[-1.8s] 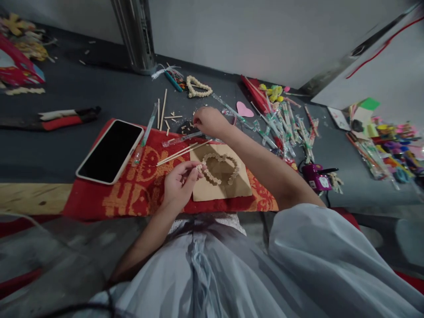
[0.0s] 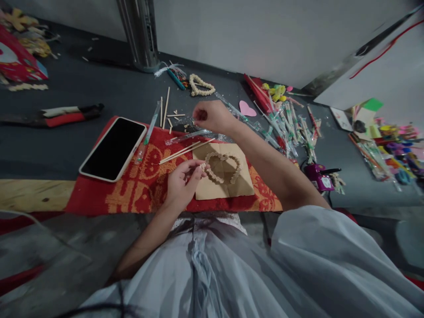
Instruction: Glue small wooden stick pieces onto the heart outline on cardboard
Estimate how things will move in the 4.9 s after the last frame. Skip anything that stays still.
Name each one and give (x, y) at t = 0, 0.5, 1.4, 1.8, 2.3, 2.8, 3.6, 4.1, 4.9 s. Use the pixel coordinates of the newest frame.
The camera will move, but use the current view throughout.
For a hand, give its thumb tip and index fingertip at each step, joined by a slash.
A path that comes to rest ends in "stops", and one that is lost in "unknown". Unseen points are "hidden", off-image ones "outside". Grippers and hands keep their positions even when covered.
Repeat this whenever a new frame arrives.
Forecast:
small cluster of wooden stick pieces: (203, 165) (200, 165) (205, 168) (205, 166) (206, 166) (208, 167) stops
tiny wooden stick piece: (195, 122) (205, 144) (215, 163) (210, 167) stops
right hand: (199, 121)/(194, 120) (205, 149)/(206, 144) (213, 164)/(221, 156) (210, 168)/(217, 164) (216, 167)/(220, 166) (216, 167)/(219, 168) (211, 174)/(210, 171) (211, 171)/(207, 171) (213, 174)/(209, 171)

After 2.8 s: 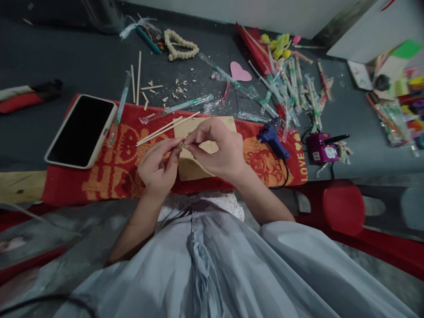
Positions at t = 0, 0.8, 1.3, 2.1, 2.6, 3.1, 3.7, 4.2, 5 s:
small cluster of wooden stick pieces: (181, 145) (183, 146) (183, 146) (184, 147) (185, 146) (179, 143) (171, 146) (173, 152) (177, 153)
left hand: (177, 150)/(182, 140) (183, 150)/(183, 145) (184, 151)/(183, 145) (184, 150)/(181, 147) (184, 150)/(185, 145) (182, 145)/(179, 139) (171, 149)/(169, 144) (176, 154)/(173, 148) (178, 155)/(177, 151)
right hand: (190, 143)/(192, 145) (182, 151)/(184, 150) (184, 149)/(182, 149) (185, 152)/(182, 149) (185, 149)/(184, 147) (187, 144)/(177, 142) (174, 154)/(173, 143) (179, 152)/(176, 155) (190, 154)/(191, 158)

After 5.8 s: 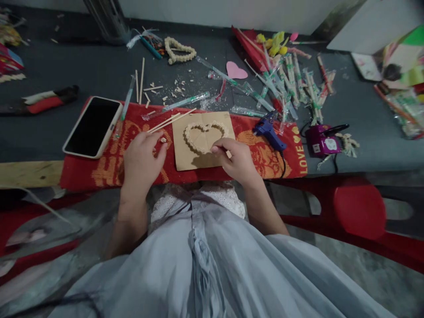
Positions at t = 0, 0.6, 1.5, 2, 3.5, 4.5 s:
left hand: (165, 145)/(166, 135) (184, 154)/(187, 148) (194, 146)/(196, 146) (194, 149)/(199, 147) (193, 148)/(197, 146) (187, 145)/(197, 138)
right hand: (212, 148)/(211, 153) (268, 185)/(260, 182) (205, 152)/(204, 152) (204, 151)/(203, 152) stops

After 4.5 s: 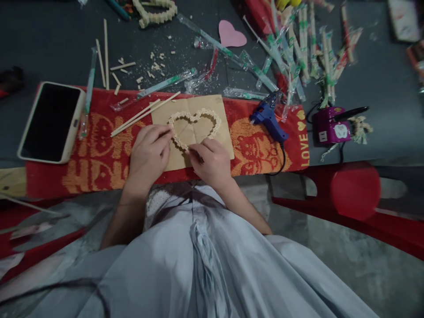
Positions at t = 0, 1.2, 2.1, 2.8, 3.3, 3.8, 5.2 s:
small cluster of wooden stick pieces: (141, 136) (141, 136) (141, 136) (141, 136) (152, 139) (188, 161) (188, 161)
left hand: (169, 142)/(181, 132) (161, 142)/(176, 140) (169, 147)/(182, 147) (127, 140)/(130, 132) (154, 143)/(155, 137) (185, 164)/(193, 156) (185, 165)/(194, 156)
right hand: (189, 148)/(188, 151) (189, 151)/(190, 149) (222, 140)/(222, 152) (224, 145)/(221, 149) (215, 152)/(210, 150) (206, 156)/(204, 154) (209, 154)/(204, 149)

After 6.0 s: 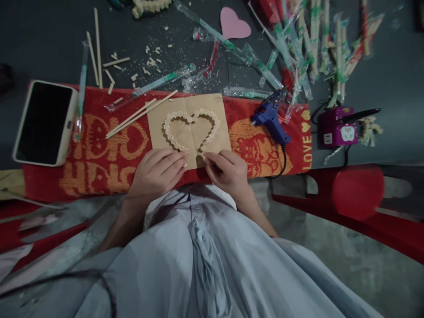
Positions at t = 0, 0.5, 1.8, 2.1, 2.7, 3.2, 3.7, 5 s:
small cluster of wooden stick pieces: (185, 164) (185, 166) (186, 164) (186, 164) (190, 155) stops
left hand: (182, 168)/(190, 160) (184, 169)/(189, 160) (182, 166)/(190, 159) (182, 166)/(189, 160) (177, 167)/(185, 167) (175, 166)/(184, 167) (176, 167)/(183, 171) (175, 167)/(183, 172)
right hand: (207, 160)/(202, 157) (186, 168)/(188, 167) (187, 166)/(188, 163) (188, 165)/(190, 165) (191, 156)/(193, 157) stops

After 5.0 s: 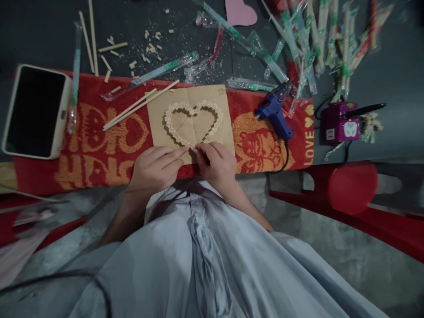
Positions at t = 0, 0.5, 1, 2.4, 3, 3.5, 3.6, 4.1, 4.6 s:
blue hot glue gun: (273, 113) (273, 113) (273, 113) (273, 113) (273, 113) (275, 110) (274, 110) (270, 106) (359, 97)
small cluster of wooden stick pieces: (193, 148) (193, 148) (193, 148) (216, 149) (222, 140) (222, 139) (222, 139) (222, 140) (236, 140)
left hand: (177, 161)/(184, 166) (177, 161)/(183, 167) (177, 162)/(184, 165) (175, 163)/(184, 165) (173, 161)/(183, 164) (218, 148)/(214, 145) (225, 143)/(216, 143) (226, 139)/(224, 135) (240, 146)/(235, 133)
right hand: (195, 149)/(194, 148) (194, 150)/(194, 148) (194, 149)/(196, 148) (212, 147)/(210, 147) (226, 143)/(224, 142) (270, 126)/(281, 116) (267, 124)/(278, 116) (263, 116)/(276, 109) (345, 111)/(319, 111)

